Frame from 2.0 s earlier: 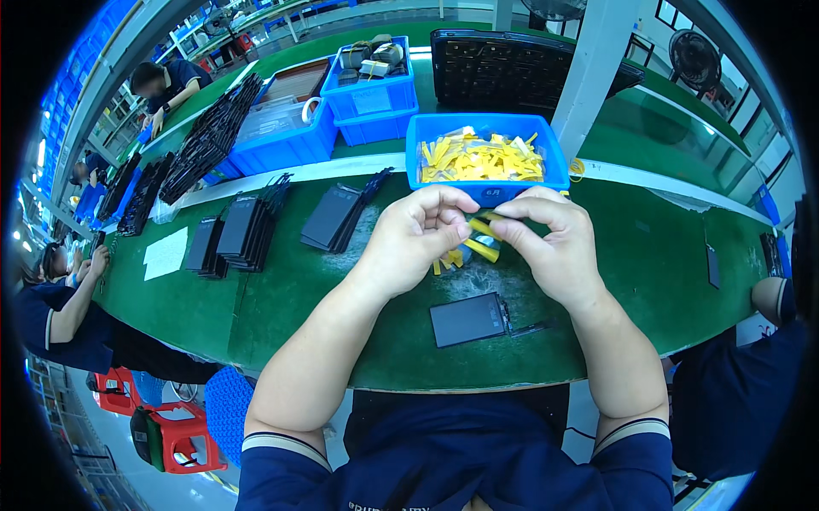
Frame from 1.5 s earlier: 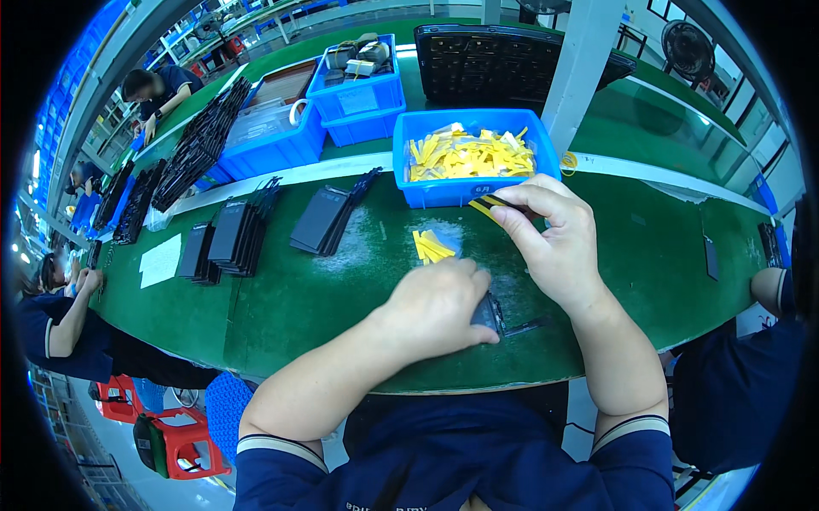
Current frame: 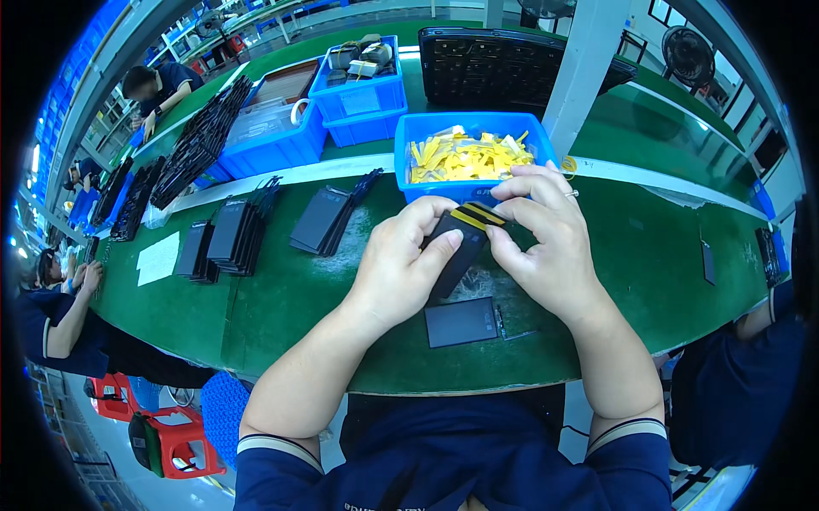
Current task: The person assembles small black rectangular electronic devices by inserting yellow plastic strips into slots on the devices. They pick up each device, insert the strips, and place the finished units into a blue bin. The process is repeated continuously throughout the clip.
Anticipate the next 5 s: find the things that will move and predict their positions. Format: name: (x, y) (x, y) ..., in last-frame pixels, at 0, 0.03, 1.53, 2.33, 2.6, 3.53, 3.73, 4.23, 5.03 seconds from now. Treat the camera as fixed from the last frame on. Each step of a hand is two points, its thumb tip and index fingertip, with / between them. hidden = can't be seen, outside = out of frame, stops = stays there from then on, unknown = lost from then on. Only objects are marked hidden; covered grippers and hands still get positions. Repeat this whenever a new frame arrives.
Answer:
black rectangular battery: (454, 253) (454, 253) (465, 255) (455, 240) (340, 203) (318, 214) stops
black rectangular battery: (462, 322) (462, 322) (462, 322) (462, 322) (462, 322) (462, 322) (462, 322) (463, 270) (461, 268)
yellow backing piece with black adhesive strips: (476, 216) (476, 216) (468, 217) (478, 222) (480, 219) (488, 215) (492, 213) (486, 227) (472, 229)
left hand: (457, 239)/(457, 217) (454, 236)/(454, 215) (456, 240)/(452, 209) (452, 232)/(446, 205) (329, 173)/(326, 163) (426, 229)/(426, 213) (469, 275)/(461, 246) (471, 246)/(467, 234) (469, 249)/(469, 232)
right hand: (493, 233)/(501, 220) (495, 232)/(502, 219) (496, 234)/(489, 219) (496, 233)/(506, 227) (493, 234)/(504, 228) (500, 213)/(502, 205) (500, 213)/(503, 203) (495, 222)/(497, 211) (485, 234)/(492, 225)

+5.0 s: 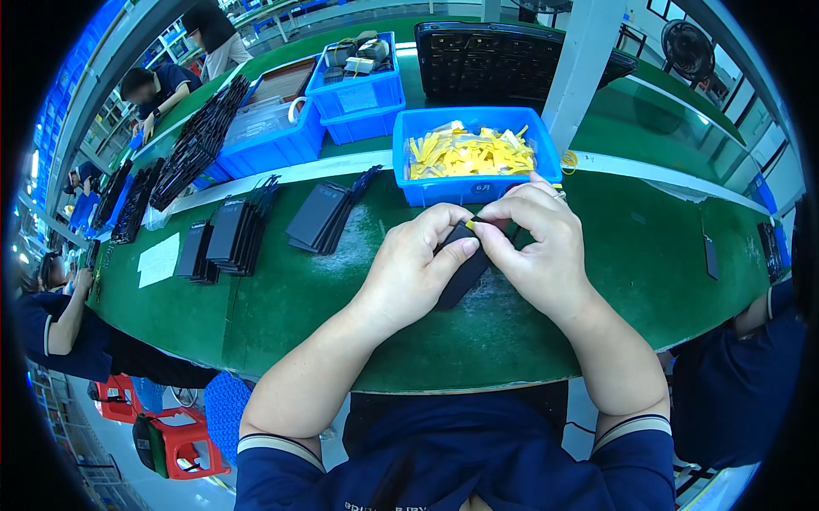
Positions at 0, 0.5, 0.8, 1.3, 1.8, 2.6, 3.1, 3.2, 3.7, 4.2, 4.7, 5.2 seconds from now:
black rectangular battery: (461, 264) (447, 252) (444, 253) (452, 246) (461, 251) (449, 252) (453, 309) stops
yellow backing piece with black adhesive strips: (472, 225) (462, 213) (461, 221) (464, 208) (466, 209) (469, 222) (464, 245) (460, 249) hidden hidden hidden hidden
small bunch of yellow strips: (439, 254) (439, 254) (439, 254) (439, 254) (439, 254) (439, 254) (439, 254) (439, 254) (443, 255) (441, 261) (442, 263) (442, 270)
left hand: (469, 245)/(469, 228) (452, 230)/(452, 210) (445, 238)/(444, 220) (451, 228)/(452, 206) (463, 233)/(457, 209) (448, 233)/(443, 208) (463, 240)/(466, 215) (452, 240)/(459, 221) (428, 255)/(442, 229) (415, 259)/(423, 238) (413, 264)/(424, 240) (407, 268)/(412, 251)
right hand: (485, 230)/(493, 220) (492, 228)/(499, 222) (491, 231)/(495, 227) (485, 234)/(490, 227) (498, 230)/(494, 215) (495, 239)/(504, 236) (475, 248)/(482, 247) (472, 248)/(480, 244) (474, 240)/(481, 235) (472, 242)/(481, 238) (475, 234)/(484, 228) (474, 234)/(483, 231)

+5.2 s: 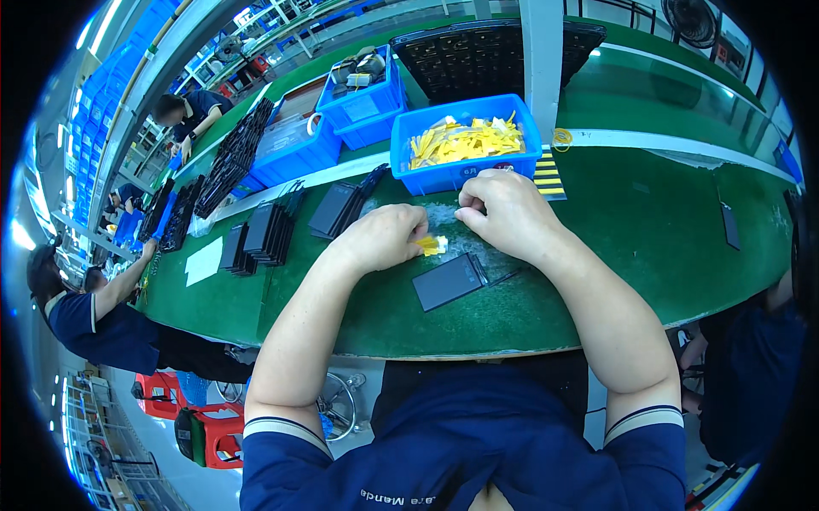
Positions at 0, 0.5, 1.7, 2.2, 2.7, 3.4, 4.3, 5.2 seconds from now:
black rectangular battery: (448, 282) (448, 282) (448, 282) (448, 282) (448, 282) (444, 243) (444, 232) (437, 236)
small bunch of yellow strips: (430, 245) (430, 247) (437, 65) (477, 133) hidden hidden hidden hidden
left hand: (413, 251)/(418, 235) (415, 251)/(419, 235) (440, 87)/(431, 61) (465, 137)/(463, 129) (470, 227)/(453, 212) (466, 236)/(456, 218) (448, 216)/(451, 207) (445, 223)/(443, 208)
right hand: (465, 214)/(474, 211) (465, 212)/(474, 209) (466, 217)/(474, 212) (462, 223)/(471, 220) (482, 199)/(486, 196) (471, 213)/(468, 206) (503, 145)/(498, 154) (466, 215)/(462, 210)

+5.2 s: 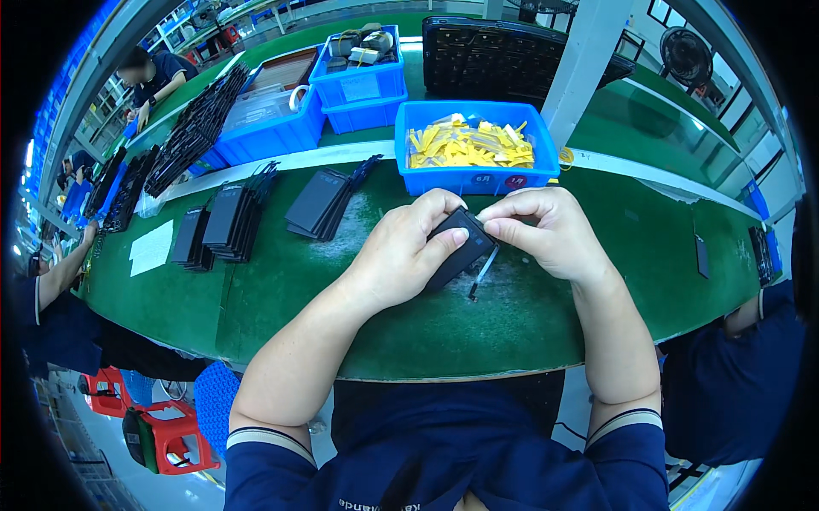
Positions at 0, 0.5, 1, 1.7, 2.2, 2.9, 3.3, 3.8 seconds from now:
black rectangular battery: (454, 249) (458, 259) (450, 235) (457, 255) (461, 253) (434, 225) stops
left hand: (462, 234)/(457, 216) (470, 247)/(461, 223) (461, 223)/(455, 204) (472, 247)/(466, 234) (481, 252)/(473, 219) (446, 208)/(429, 180) (447, 212)/(430, 182) (451, 211)/(435, 185)
right hand: (486, 228)/(479, 221) (496, 235)/(497, 230) (481, 220)/(486, 212) (487, 253)/(492, 244) (483, 239)/(486, 228) (463, 252)/(460, 245) (467, 252)/(461, 246) (472, 252)/(472, 249)

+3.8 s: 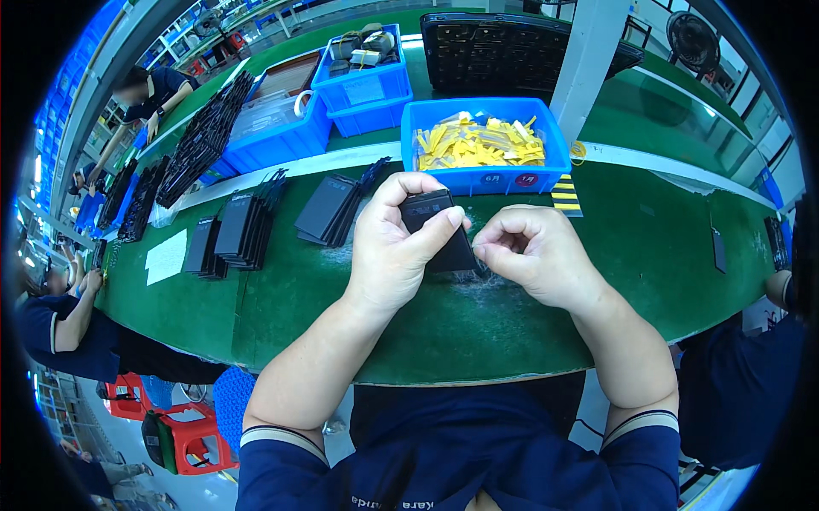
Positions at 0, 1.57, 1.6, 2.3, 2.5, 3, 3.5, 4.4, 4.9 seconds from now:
black rectangular battery: (324, 206) (434, 200) (447, 212) (466, 251) (457, 236) (471, 252) (461, 246) (457, 239) (464, 243)
black rectangular battery: (439, 233) (457, 296) stops
left hand: (459, 215)/(441, 189) (437, 220)/(407, 174) (455, 232)/(432, 188) (475, 247)/(467, 223) (460, 227)/(454, 213) (481, 255)/(474, 236) (467, 245)/(462, 228) (471, 233)/(460, 206) (473, 231)/(469, 217)
right hand: (482, 255)/(482, 251) (502, 215)/(500, 203) (504, 211)/(500, 199) (499, 227)/(499, 216) (511, 212)/(510, 201) (497, 228)/(494, 226) (505, 233)/(497, 223) (491, 227)/(495, 215) (490, 236)/(495, 227)

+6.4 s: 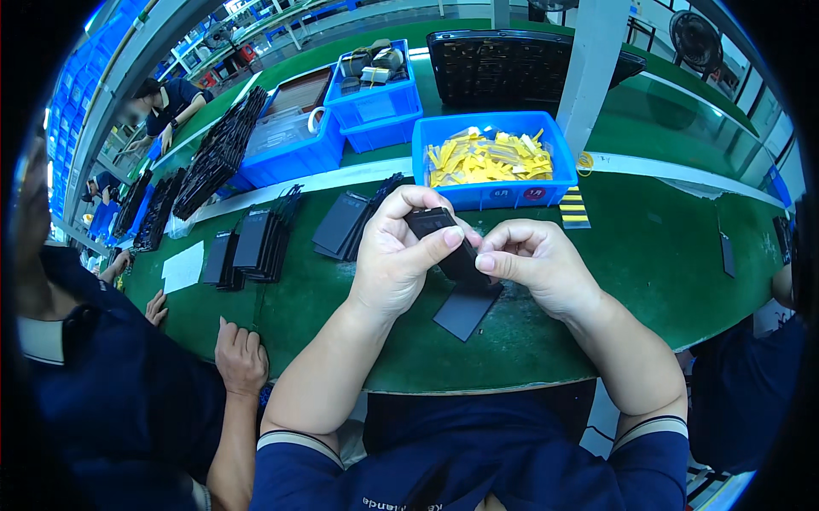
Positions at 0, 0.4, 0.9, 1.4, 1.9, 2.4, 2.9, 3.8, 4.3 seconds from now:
black rectangular battery: (450, 249) (446, 248) (453, 251) (470, 300) stops
black rectangular battery: (340, 221) (340, 221) (340, 221) (340, 221) (346, 215) (451, 227) (482, 260) (474, 250) (479, 263)
left hand: (457, 237)/(442, 206) (461, 234)/(441, 205) (470, 230)/(455, 210) (490, 281)/(494, 260) (361, 225)/(329, 196) (465, 239)/(446, 196) (492, 265)/(487, 233) (476, 243)/(475, 225) (487, 258)/(481, 238)
right hand: (478, 263)/(479, 261) (484, 265)/(482, 264) (494, 264)/(499, 263) (512, 239)/(513, 237) (503, 250)/(505, 246) (512, 230)/(509, 217) (514, 232)/(515, 226) (556, 175)/(529, 194) (506, 238)/(504, 236)

